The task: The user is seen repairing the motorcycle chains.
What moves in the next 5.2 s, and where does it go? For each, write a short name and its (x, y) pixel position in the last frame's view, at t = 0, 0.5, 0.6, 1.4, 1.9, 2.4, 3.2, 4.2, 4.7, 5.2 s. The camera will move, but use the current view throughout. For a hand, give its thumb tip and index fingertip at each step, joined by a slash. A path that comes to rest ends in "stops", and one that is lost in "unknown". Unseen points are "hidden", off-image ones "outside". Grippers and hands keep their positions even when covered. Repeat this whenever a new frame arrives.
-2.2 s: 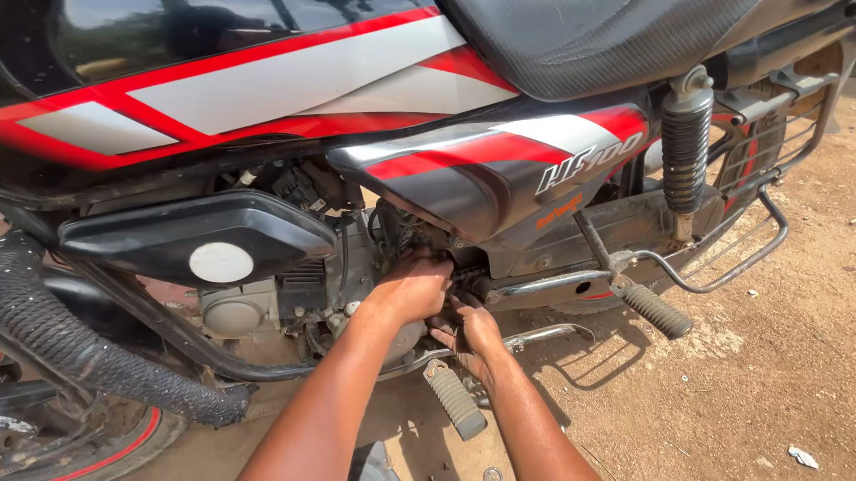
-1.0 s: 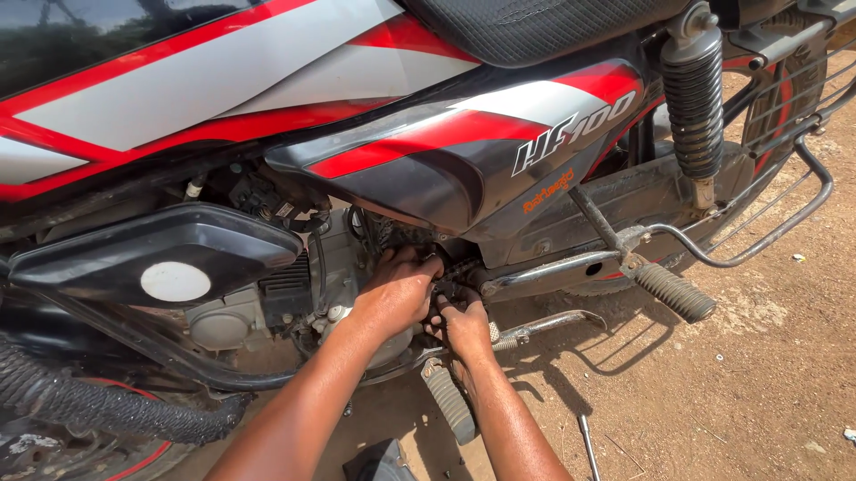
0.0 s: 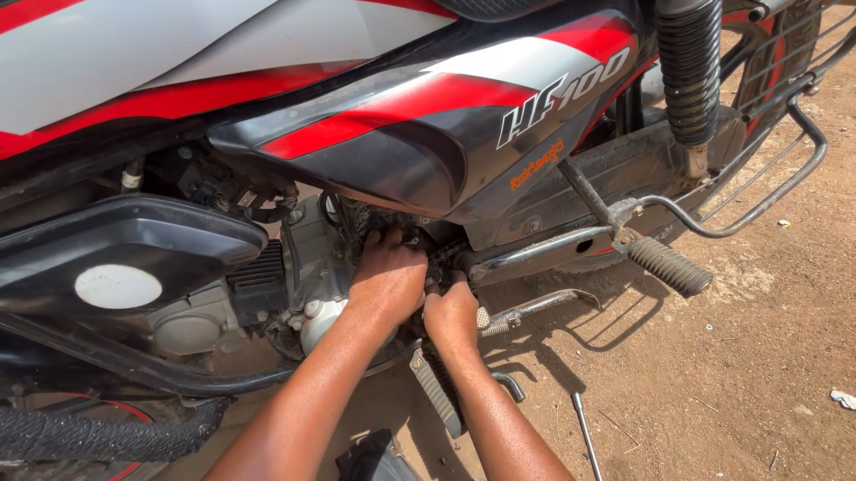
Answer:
right hand: (431, 286)/(443, 270) (433, 289)/(438, 280) (431, 290)/(439, 283) (440, 291)/(445, 281) (436, 284)/(439, 277) (440, 276)/(440, 274) (436, 279)/(443, 269) (450, 283)/(450, 287) (449, 272)/(461, 276) (444, 277)/(451, 272)

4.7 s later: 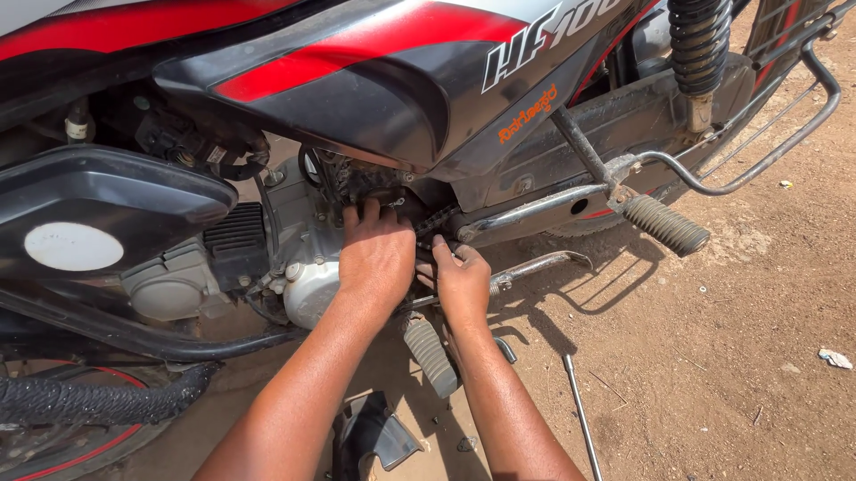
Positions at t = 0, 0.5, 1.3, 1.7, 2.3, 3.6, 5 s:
left hand: (395, 249)/(393, 236) (395, 246)/(392, 233) (400, 256)/(393, 236) (403, 247)/(394, 239) (391, 248)/(390, 232) (385, 244)/(389, 200) (386, 234)/(392, 200)
right hand: (443, 240)/(456, 245) (436, 246)/(444, 240) (428, 257)/(425, 246) (422, 261)/(420, 237) (419, 269)/(435, 247) (427, 285)/(432, 241) (408, 292)/(421, 269)

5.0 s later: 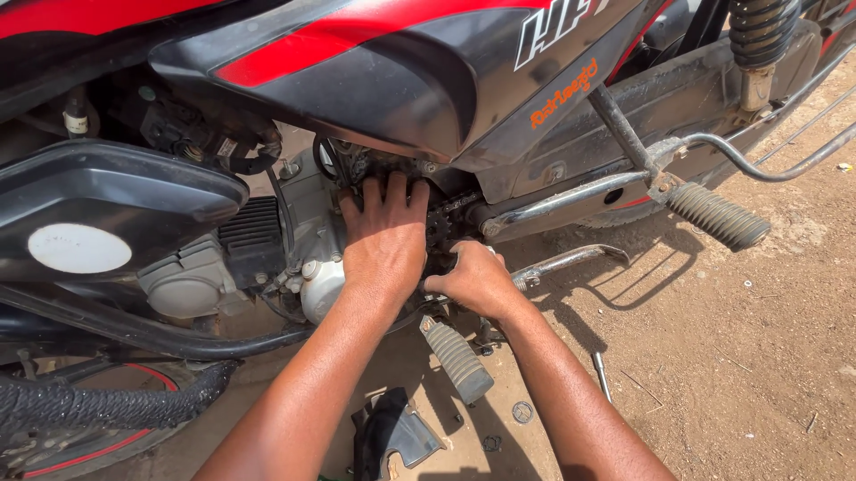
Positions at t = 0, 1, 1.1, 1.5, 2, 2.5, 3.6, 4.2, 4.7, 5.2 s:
motorcycle drive chain: (452, 207) (454, 207) (454, 206) (455, 210) (452, 205) (455, 209) (455, 204) (451, 209) (429, 213) (429, 213)
left hand: (406, 227)/(412, 191) (406, 233)/(414, 187) (407, 233)/(414, 187) (407, 231)/(419, 190) (403, 231)/(418, 189) (406, 234)/(416, 194) (417, 230)/(425, 194) (411, 232)/(417, 199) outside/(313, 448) outside/(256, 454)
right hand: (429, 288)/(443, 263) (434, 263)/(458, 245) (432, 262)/(457, 233) (447, 276)/(450, 263) (449, 285)/(459, 274) (448, 293)/(450, 271) (434, 294)/(442, 266) (432, 295)/(450, 283) (458, 268)/(474, 268) (550, 325)/(562, 329)

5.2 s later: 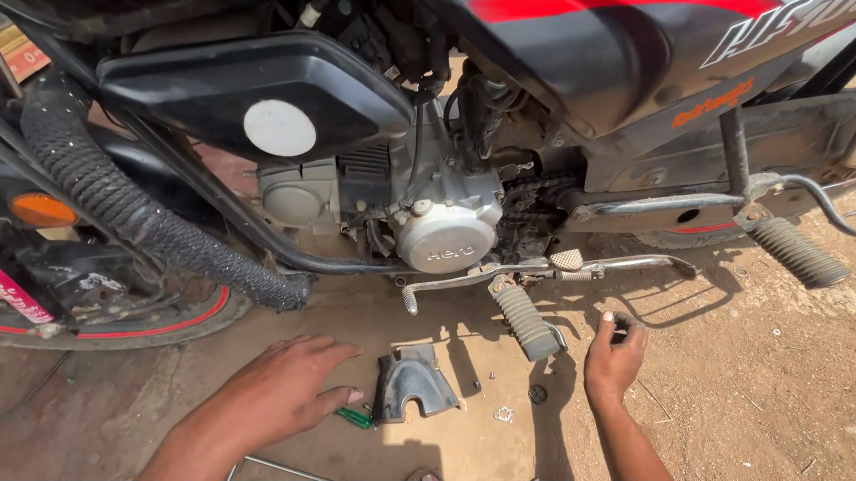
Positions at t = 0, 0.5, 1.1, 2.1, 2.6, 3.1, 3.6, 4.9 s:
small metal sprocket lock plate: (503, 414) (503, 412) (554, 364) (559, 248) hidden hidden hidden hidden
left hand: (358, 400)/(357, 350) (351, 416)/(354, 369) (342, 398)/(361, 373) (449, 390)/(448, 355) (539, 250)/(518, 217) (544, 250)/(512, 203) (541, 254)/(517, 205) (530, 251)/(517, 219)
right hand: (608, 316)/(614, 323) (507, 418)/(510, 395) (548, 379)/(549, 376) (562, 253)/(565, 244) (535, 207)/(535, 197) (534, 202)/(529, 189) (538, 204)/(536, 194) (523, 212)/(545, 195)

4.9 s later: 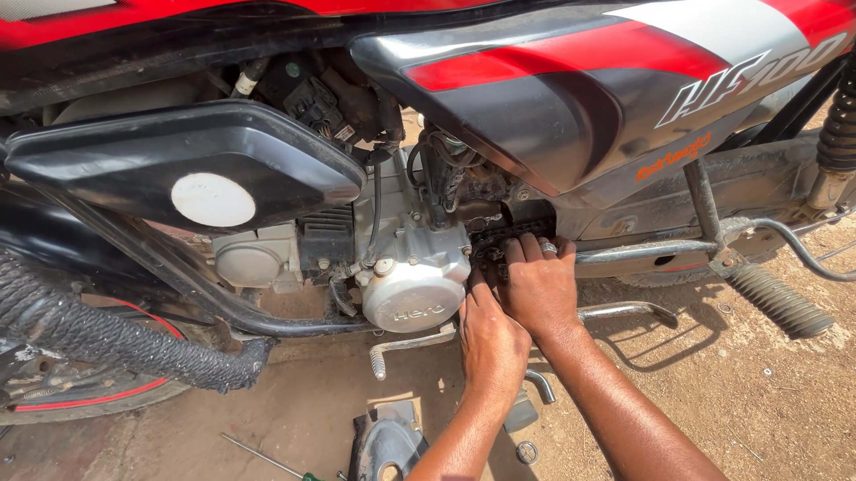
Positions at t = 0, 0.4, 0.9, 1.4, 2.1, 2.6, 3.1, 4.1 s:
left hand: (498, 314)/(483, 279) (502, 319)/(484, 282) (496, 316)/(492, 291) (494, 409)/(488, 372) unknown
right hand: (489, 272)/(511, 254) (497, 269)/(506, 251) (523, 264)/(541, 252) (489, 260)/(485, 264) (492, 251)/(496, 263) (488, 253)/(499, 264) (486, 251)/(503, 260) (483, 259)/(502, 265)

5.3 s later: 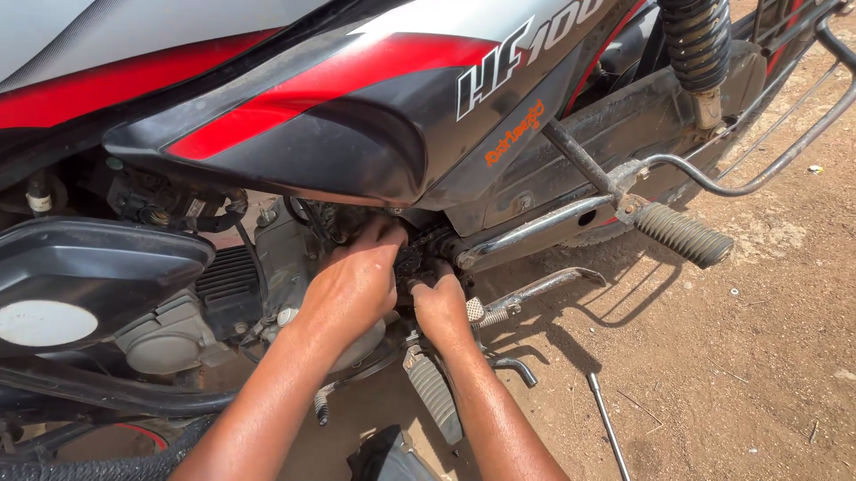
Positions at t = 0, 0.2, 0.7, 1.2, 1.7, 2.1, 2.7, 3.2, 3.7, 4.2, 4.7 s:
small metal sprocket lock plate: hidden hidden hidden hidden hidden hidden hidden (576, 336) (452, 304) (431, 276) hidden
left hand: (380, 273)/(399, 239) (387, 284)/(408, 237) (390, 282)/(403, 241) (379, 275)/(402, 246) (381, 281)/(403, 250) (364, 284)/(367, 259) (388, 275)/(387, 230) (392, 273)/(396, 237) (393, 259)/(386, 233) (388, 263)/(383, 237) (390, 262)/(387, 240)
right hand: (414, 286)/(420, 266) (417, 292)/(418, 270) (418, 295)/(422, 269) (415, 293)/(418, 266) (413, 291)/(421, 276) (520, 321)/(517, 328) (478, 431)/(487, 429) (595, 340)/(575, 346) (448, 308)/(452, 287) (425, 283)/(434, 277) (420, 267)/(423, 257)

